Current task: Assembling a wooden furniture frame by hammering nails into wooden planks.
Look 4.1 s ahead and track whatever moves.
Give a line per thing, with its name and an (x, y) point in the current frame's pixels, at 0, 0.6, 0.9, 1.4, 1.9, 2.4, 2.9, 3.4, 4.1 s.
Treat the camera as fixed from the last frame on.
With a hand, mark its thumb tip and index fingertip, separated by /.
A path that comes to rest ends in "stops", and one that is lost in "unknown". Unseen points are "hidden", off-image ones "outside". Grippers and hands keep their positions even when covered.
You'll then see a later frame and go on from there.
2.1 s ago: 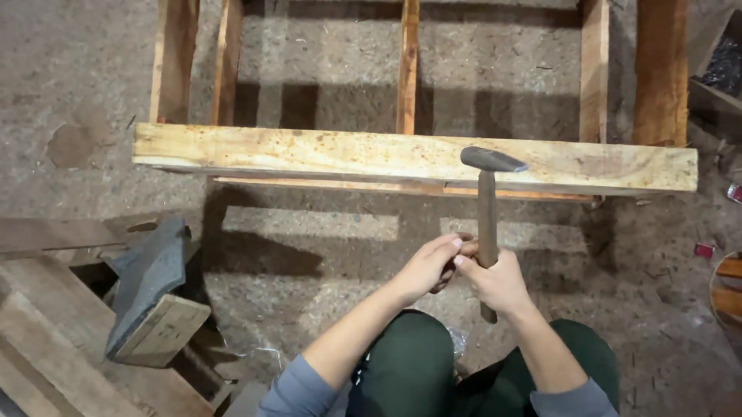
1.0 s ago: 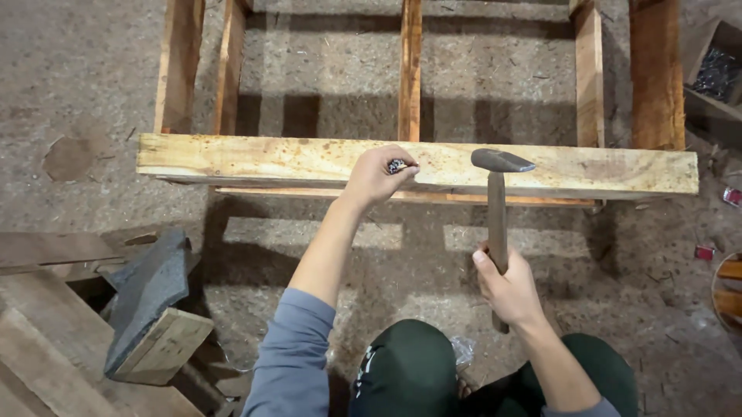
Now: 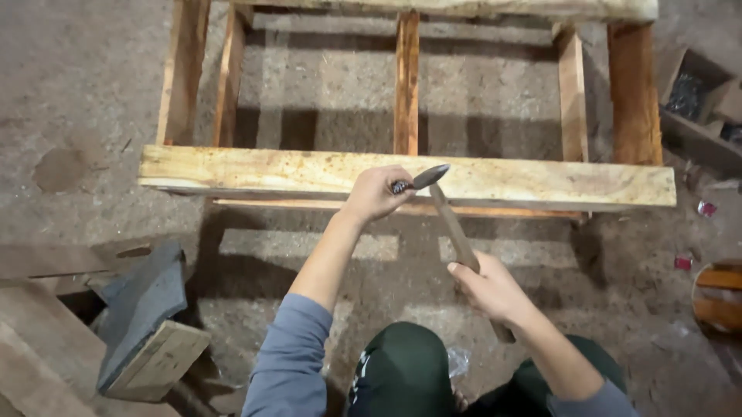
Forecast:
hammer with wooden handle: (452, 225) (454, 232) (450, 222) (453, 212) (435, 163) (628, 222) (719, 307) (463, 245) (457, 210)
bunch of metal nails: (399, 186) hidden hidden hidden hidden hidden hidden hidden (409, 263)
left hand: (413, 193)/(410, 185) (368, 198)/(363, 156) (367, 196)/(362, 153) (365, 198)/(361, 154) (367, 201)/(362, 155) (369, 200)/(362, 153) (369, 200)/(363, 158) (404, 210)/(376, 167) (427, 259)/(437, 263)
right hand: (452, 267)/(458, 274) (451, 270)/(457, 282) (455, 270)/(458, 279) (467, 257)/(476, 262) (458, 221)/(475, 236) (467, 224)/(474, 234) (455, 256)/(461, 263) (441, 291)/(444, 292) (438, 259)/(438, 257)

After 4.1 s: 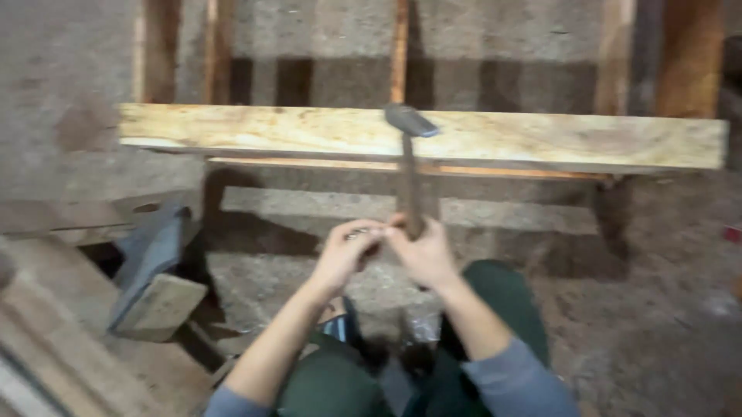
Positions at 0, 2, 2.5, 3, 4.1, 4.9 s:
hammer with wooden handle: (412, 174) hidden hidden hidden (383, 175) (392, 162)
bunch of metal nails: (357, 234) (308, 94) (313, 111) (317, 128) (309, 138) hidden
left hand: (376, 230)/(390, 233) (329, 96)/(321, 90) unknown

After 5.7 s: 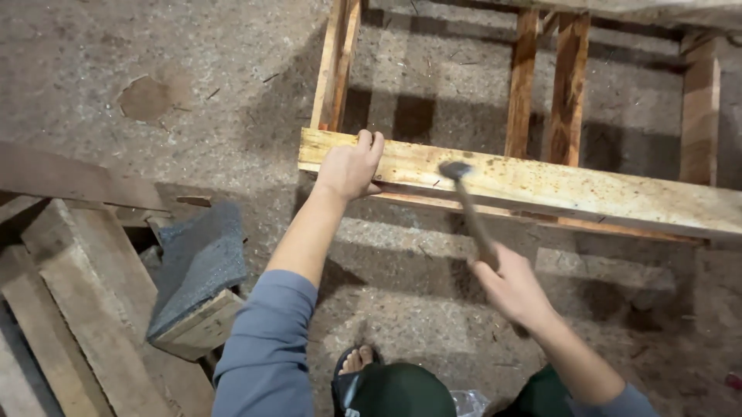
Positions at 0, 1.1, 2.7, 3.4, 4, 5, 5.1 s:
hammer with wooden handle: (473, 220) (523, 235) (459, 241) (513, 233) (515, 243) (447, 279) (455, 273)
bunch of metal nails: hidden hidden hidden (443, 307) hidden (428, 332) (430, 326)
left hand: (376, 185)/(375, 137) (372, 176)/(371, 139) (432, 286)/(443, 288) (447, 275)/(440, 302) (313, 166)/(321, 173) (454, 339)/(453, 334) (457, 334)/(456, 327)
right hand: (475, 263)/(482, 268) (473, 266)/(479, 274) (440, 289)/(439, 280) (479, 276)/(490, 283) (484, 293)/(498, 302) (440, 323)/(457, 325) (441, 315)/(457, 318)

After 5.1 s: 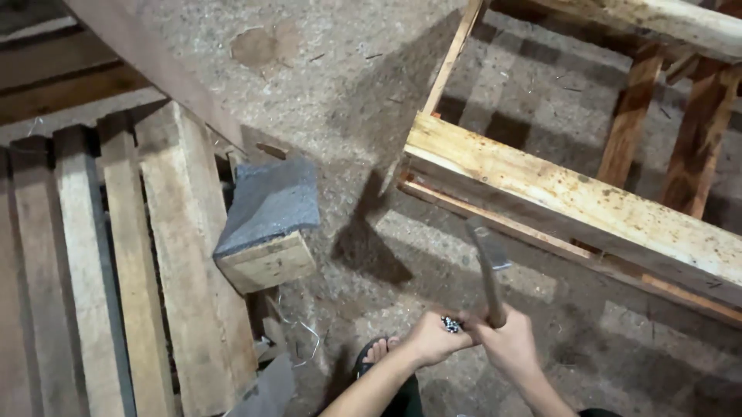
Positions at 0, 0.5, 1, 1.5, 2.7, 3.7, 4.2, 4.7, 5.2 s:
hammer with wooden handle: (489, 281) (534, 236) (485, 201) (460, 198) (486, 206) (608, 236) (467, 200) (498, 190) (488, 185)
bunch of metal nails: (451, 324) (406, 161) (412, 168) (411, 172) hidden hidden hidden hidden hidden
left hand: (477, 339)/(476, 333) (426, 156)/(422, 148) (428, 161)/(427, 150) (427, 163)/(429, 155) (406, 180)/(422, 122) (402, 182)/(422, 128) (397, 183)/(418, 131) (397, 189)/(417, 138) (409, 196)/(408, 156)
right hand: (464, 317)/(478, 325) (511, 269)/(515, 271) (482, 240)/(485, 253) (466, 231)/(473, 241) (488, 245)/(492, 262) (496, 222)/(494, 239) (471, 236)/(474, 245) (476, 240)/(473, 245) (465, 245)/(465, 248)

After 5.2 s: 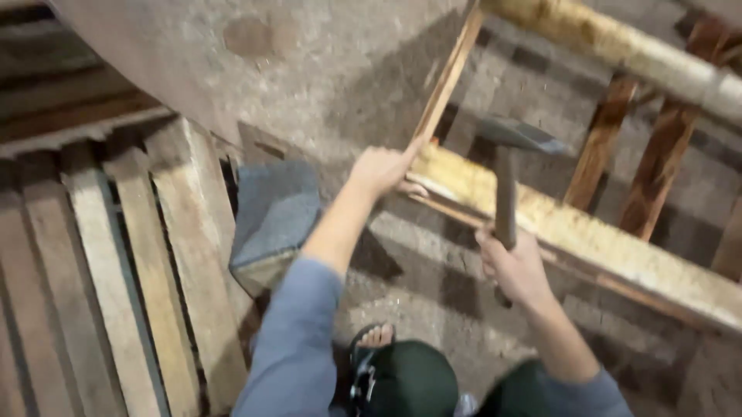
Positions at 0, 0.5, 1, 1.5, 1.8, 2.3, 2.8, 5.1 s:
hammer with wooden handle: (507, 188) (489, 223) (494, 210) (476, 209) (468, 202) (460, 200) (474, 201) hidden
bunch of metal nails: hidden (442, 269) (436, 257) (393, 174) (396, 173) (397, 180) hidden hidden
left hand: (419, 189)/(419, 145) (454, 252)/(460, 260) (451, 261)/(453, 253) (412, 164)/(409, 156) (415, 168)/(412, 159) (414, 170)/(412, 161) (414, 145)/(391, 135) (353, 186)/(362, 185)
right hand: (478, 251)/(477, 253) (456, 265)/(456, 263) (462, 251)/(471, 254) (466, 249)/(468, 254) (465, 245)/(464, 253) (456, 242)/(459, 251) (459, 248)/(465, 257) unknown

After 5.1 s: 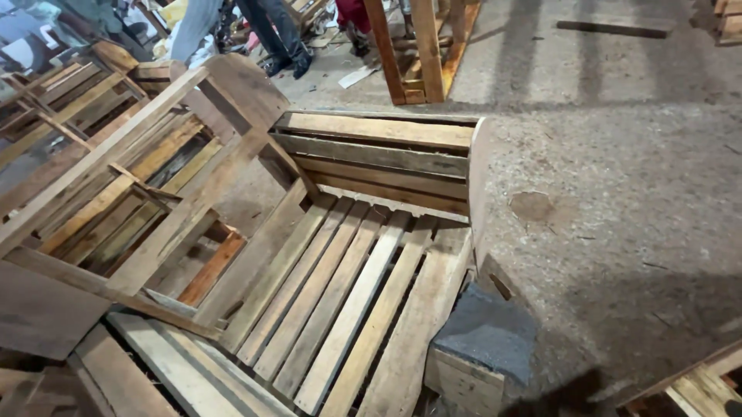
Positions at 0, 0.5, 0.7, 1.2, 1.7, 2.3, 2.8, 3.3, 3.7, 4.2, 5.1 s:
bunch of metal nails: hidden hidden hidden outside (688, 411) (686, 409) outside outside outside (669, 377) hidden

